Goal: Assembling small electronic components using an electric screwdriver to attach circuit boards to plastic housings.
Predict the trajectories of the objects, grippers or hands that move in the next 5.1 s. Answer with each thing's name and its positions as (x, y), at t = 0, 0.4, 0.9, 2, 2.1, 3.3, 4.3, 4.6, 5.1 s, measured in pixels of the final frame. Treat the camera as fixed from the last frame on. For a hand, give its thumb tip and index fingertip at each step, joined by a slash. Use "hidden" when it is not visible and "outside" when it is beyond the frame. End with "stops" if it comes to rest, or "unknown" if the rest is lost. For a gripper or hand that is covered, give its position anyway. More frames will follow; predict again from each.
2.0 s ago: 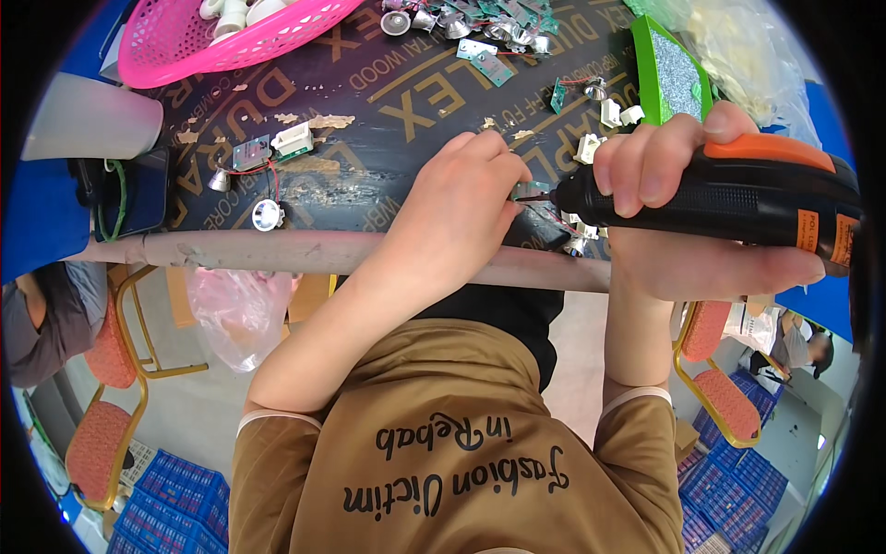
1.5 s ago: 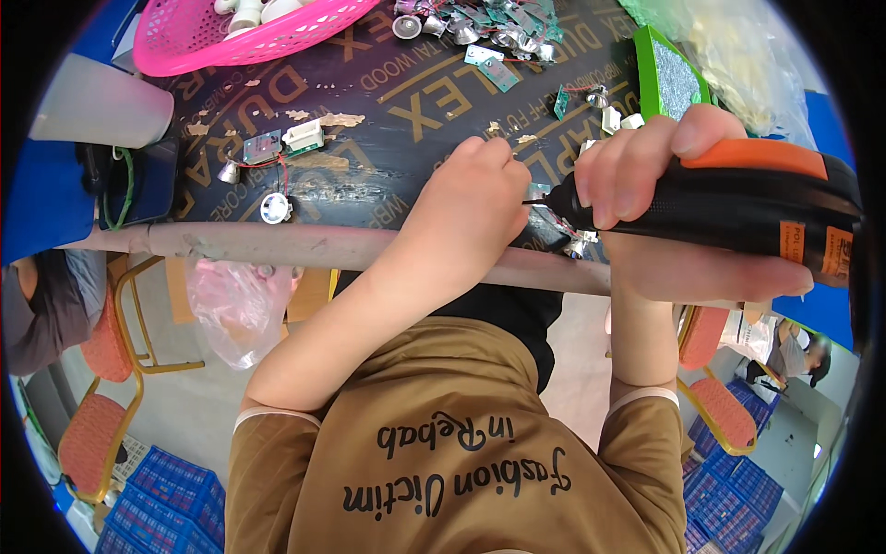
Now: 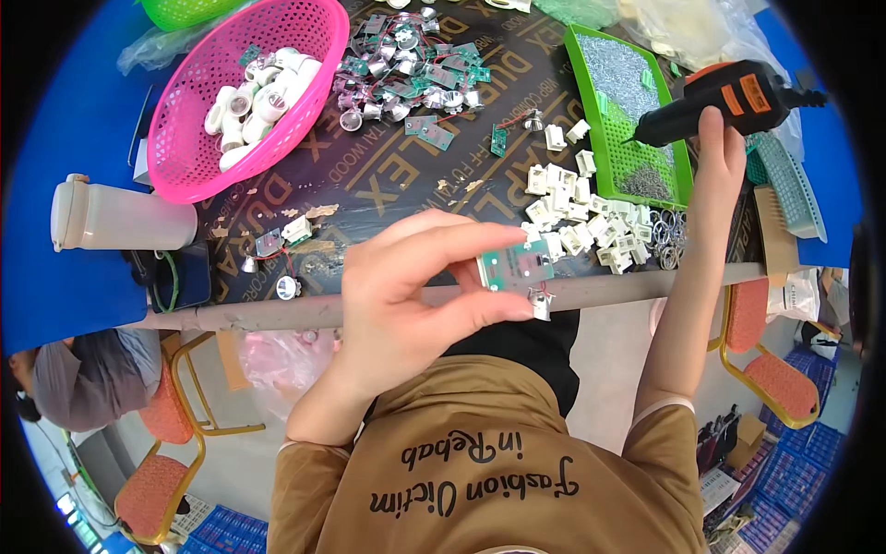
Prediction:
assembled white housing with circuit board: (515, 265) (514, 286) (506, 303) (265, 228) stops
bunch of metal key rings: (667, 235) (667, 235) (667, 235) (680, 240) (681, 239) (707, 212) (720, 197) (726, 204) (738, 219)
left hand: (519, 302)/(517, 238) (506, 302)/(504, 206) (482, 298)/(491, 237) (490, 256)/(509, 241) (490, 255)/(508, 239) (477, 243)/(489, 233) (481, 245)/(493, 234) (480, 247)/(494, 235) (493, 254)/(504, 238)
right hand: (706, 104)/(703, 96) (600, 278)/(638, 226) (520, 319)/(542, 269) (657, 243)/(662, 232) (658, 243)/(665, 233) (709, 222)/(710, 217) (708, 208)/(709, 198) (709, 189)/(708, 182) (682, 163)/(680, 145)

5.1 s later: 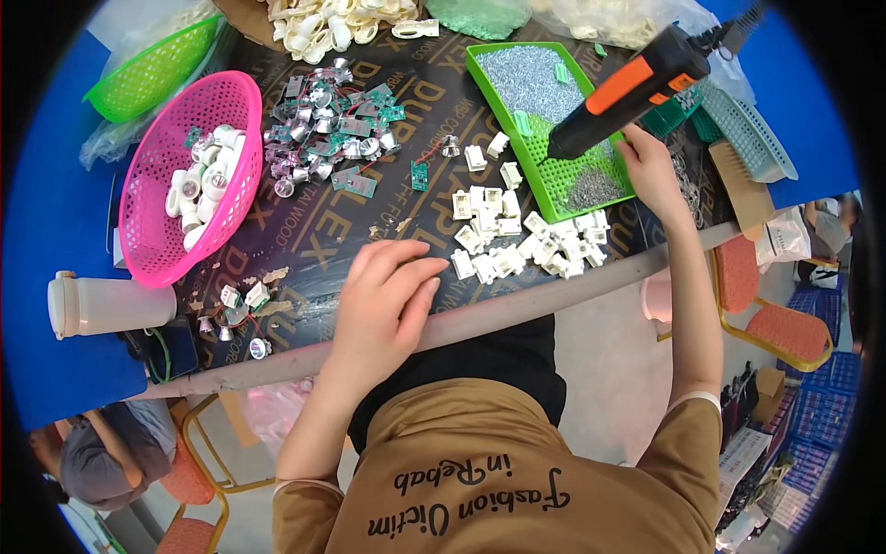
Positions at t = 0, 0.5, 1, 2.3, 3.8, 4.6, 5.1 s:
green tray of screws: (554, 127) (525, 138) (512, 123) stops
right hand: (621, 143)/(617, 125) (589, 162)/(587, 136) (556, 96)/(557, 104) (543, 88)/(557, 76) (557, 30)/(557, 40) outside outside

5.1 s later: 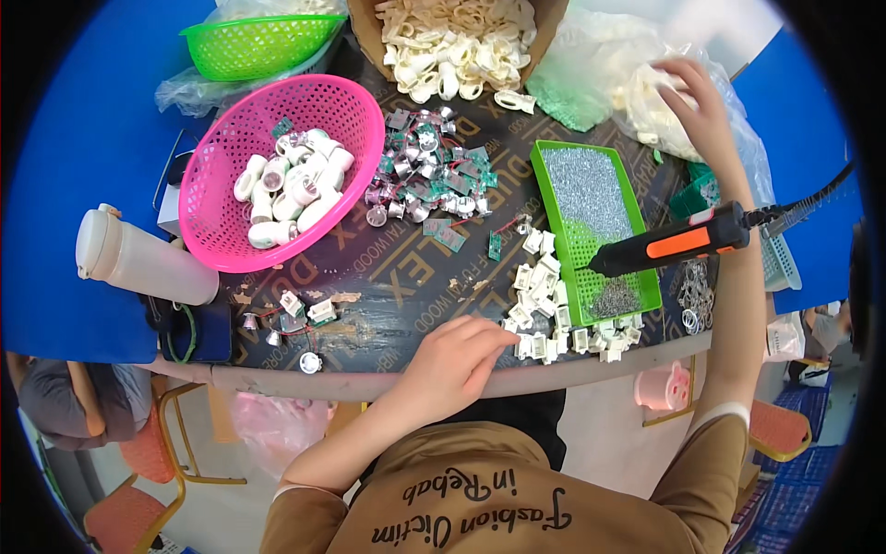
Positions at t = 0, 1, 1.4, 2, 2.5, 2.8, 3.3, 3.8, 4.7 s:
green circuit board with wired reflector: (494, 245) (494, 245) (494, 245) (494, 245) (494, 245) (494, 245) (507, 268) (518, 289) (536, 341)
pile of white plastic housings: (556, 312) (556, 312) (557, 317) (507, 290) (481, 288) (424, 274) (403, 284) stops
left hand: (495, 349)/(512, 339) (493, 337)/(496, 333) (498, 337)/(504, 322) (467, 338)/(469, 290) (508, 367)/(511, 300) (456, 345)/(450, 282) (474, 338)/(482, 295) (468, 338)/(480, 300) (494, 347)/(501, 323)
right hand: (663, 89)/(657, 65) (627, 302)/(632, 294) (597, 362)/(622, 309) (490, 339)/(501, 294) (509, 288)/(527, 251) (463, 314)/(462, 272) (511, 249)/(494, 233) (528, 302)/(522, 276) (541, 355)/(539, 327)

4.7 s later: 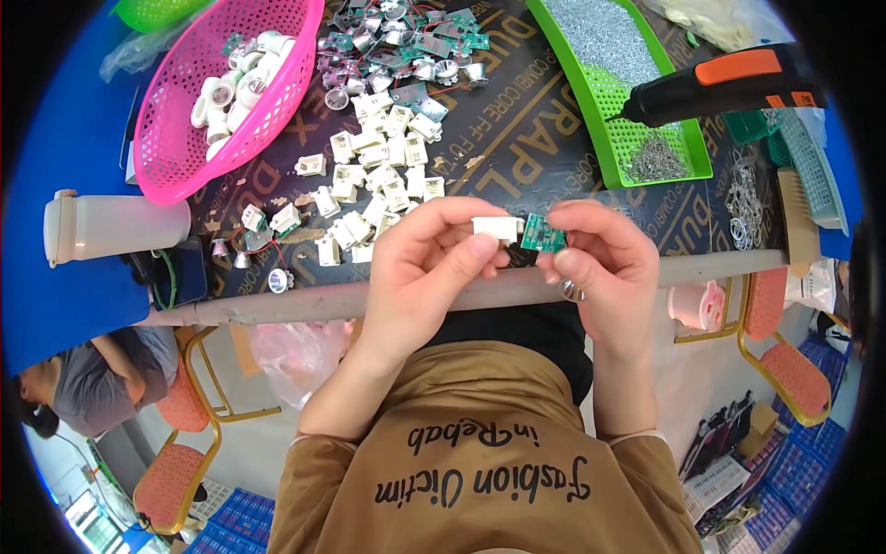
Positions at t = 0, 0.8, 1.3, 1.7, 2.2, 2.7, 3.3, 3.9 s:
green circuit board with wired reflector: (543, 234) (530, 218) (513, 230) (503, 232) (510, 256) (513, 252) (527, 220) (511, 216)
white plastic housing: (496, 230) (510, 235) (503, 232) (497, 228) (501, 243) (505, 241) (520, 208) (508, 201)
left hand: (487, 244)/(497, 211) (487, 227)/(503, 211) (482, 228)/(507, 200) (498, 249)/(501, 198) (496, 254)/(457, 165) (507, 254)/(467, 167) (541, 250)/(538, 191) (513, 225)/(529, 201)
right hand: (555, 256)/(550, 215) (542, 249)/(539, 224) (530, 245)/(544, 214) (523, 249)/(537, 214) (537, 245)/(530, 214) (539, 248)/(546, 217) (545, 234)/(570, 210) (614, 218)/(615, 200)

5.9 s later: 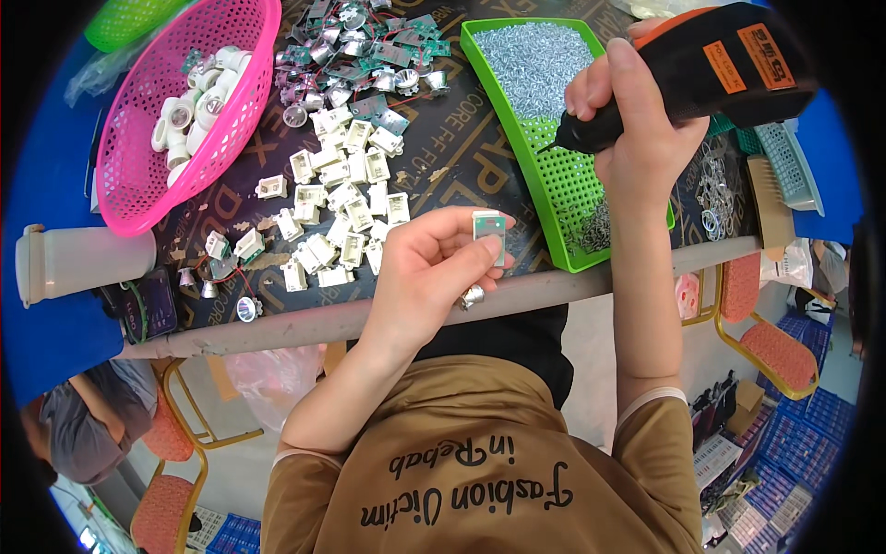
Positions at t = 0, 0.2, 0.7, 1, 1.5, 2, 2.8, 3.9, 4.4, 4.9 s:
black and orange electric screwdriver: (685, 80) (683, 80) (712, 118) (706, 218) (676, 231) (626, 253) (591, 273) (682, 74) (680, 79) (734, 220)
left hand: (495, 240)/(506, 220) (494, 239)/(505, 221) (498, 236)/(507, 217) (501, 238)/(511, 218) (504, 239)/(512, 222) (507, 239)/(516, 228) (505, 242)/(507, 250) (490, 225)/(498, 205) stops
right hand: (621, 54)/(630, 24) (619, 56)/(624, 29) (731, 77)/(704, 33) (832, 248)/(813, 117) unknown

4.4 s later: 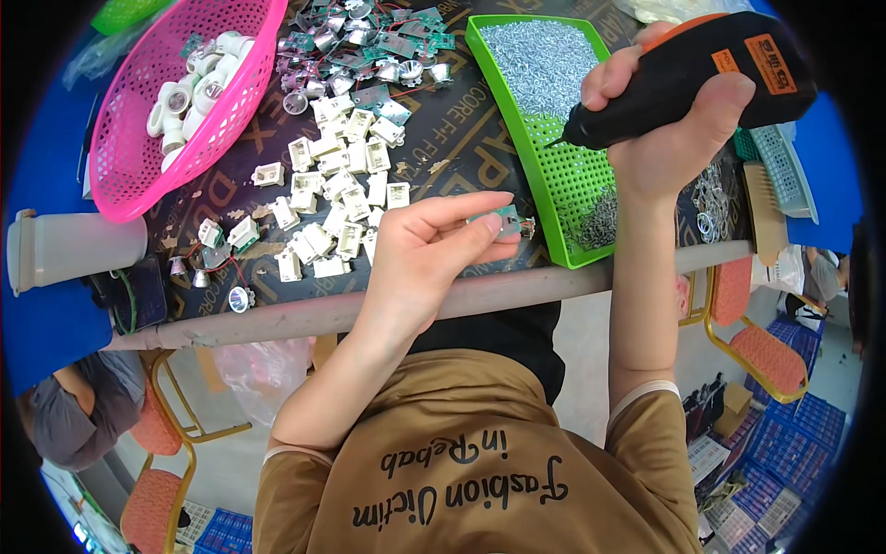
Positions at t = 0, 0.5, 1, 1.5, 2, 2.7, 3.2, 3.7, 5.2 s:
black and orange electric screwdriver: (685, 83) (734, 222) (684, 243) (680, 246) (660, 253) (730, 255) (744, 193) (746, 184) (713, 148)
green circuit board with wired reflector: (501, 222) (499, 220) (497, 222) (498, 224) (492, 226) (503, 228) (128, 284) hidden (181, 278)
white plastic housing: hidden (483, 218) (483, 222) (482, 224) (477, 229) (490, 229) (132, 272) (181, 276) (181, 276)
left hand: (491, 220)/(502, 198) (491, 218)/(501, 195) (498, 225)/(501, 187) (496, 226)/(505, 206) (495, 232)/(503, 210) (506, 232)/(515, 218) (152, 268)/(139, 249) (266, 198)/(282, 154) (406, 265)/(416, 224)

